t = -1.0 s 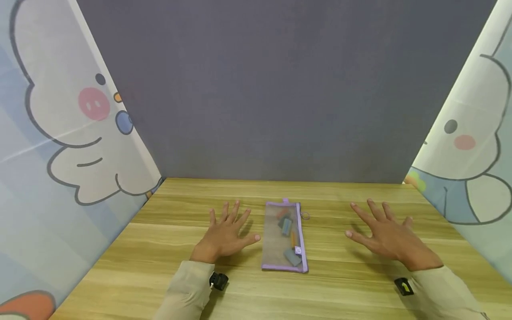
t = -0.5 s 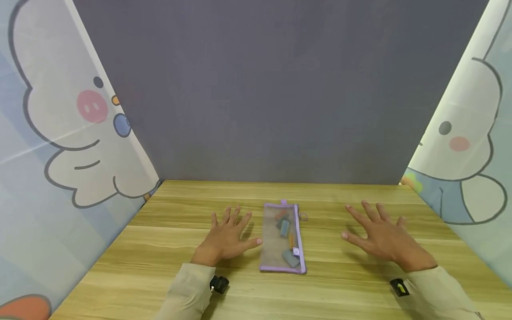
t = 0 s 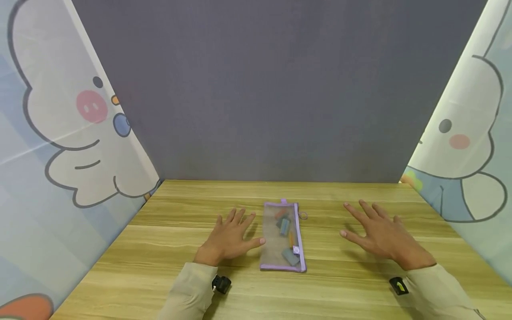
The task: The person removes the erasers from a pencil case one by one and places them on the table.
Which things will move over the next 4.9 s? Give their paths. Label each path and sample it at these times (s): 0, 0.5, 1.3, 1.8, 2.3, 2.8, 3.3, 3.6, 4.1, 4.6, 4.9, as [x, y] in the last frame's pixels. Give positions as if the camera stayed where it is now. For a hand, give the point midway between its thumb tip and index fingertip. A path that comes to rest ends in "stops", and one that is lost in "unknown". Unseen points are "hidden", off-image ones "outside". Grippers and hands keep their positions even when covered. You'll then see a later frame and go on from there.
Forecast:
left hand: [258, 231] [260, 231] [263, 232] [265, 233] [267, 233] [271, 231] [279, 230] [282, 232] [285, 233] [288, 231] [289, 230]
right hand: [347, 222] [346, 222] [342, 222] [337, 223] [335, 230] [334, 232] [326, 239] [323, 239] [314, 233] [310, 228] [310, 226]

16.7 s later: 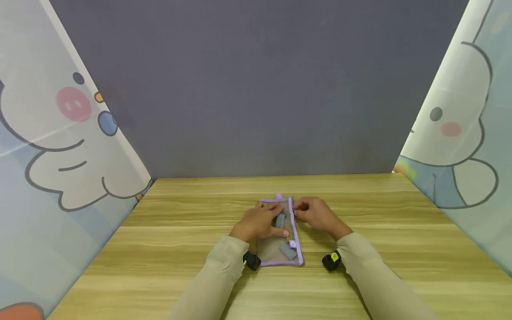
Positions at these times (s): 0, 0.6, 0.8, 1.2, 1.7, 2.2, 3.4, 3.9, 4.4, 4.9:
right hand: [296, 214] [297, 217] [297, 218] [296, 218] [298, 220] [298, 221] [297, 221] [298, 223] [301, 227] [301, 229]

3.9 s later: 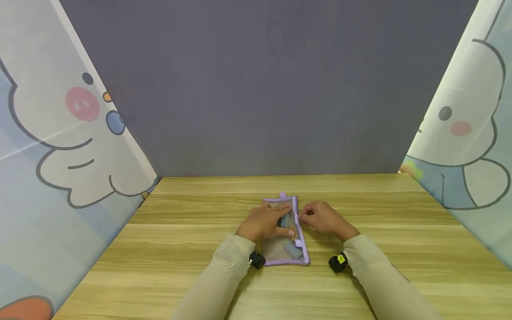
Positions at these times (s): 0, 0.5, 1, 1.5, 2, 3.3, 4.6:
right hand: [303, 223] [305, 227] [305, 229] [306, 228] [304, 226] [307, 231] [308, 236]

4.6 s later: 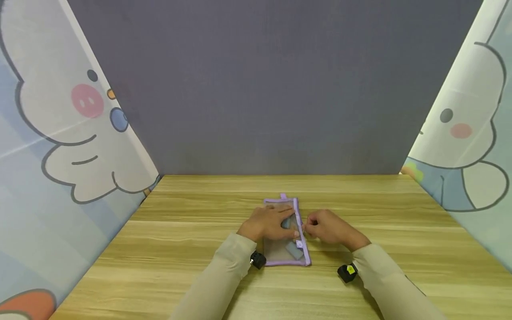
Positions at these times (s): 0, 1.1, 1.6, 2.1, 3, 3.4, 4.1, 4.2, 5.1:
right hand: [309, 235] [309, 235] [313, 243] [313, 247] [315, 261] [316, 264] [318, 274] [316, 272] [312, 263]

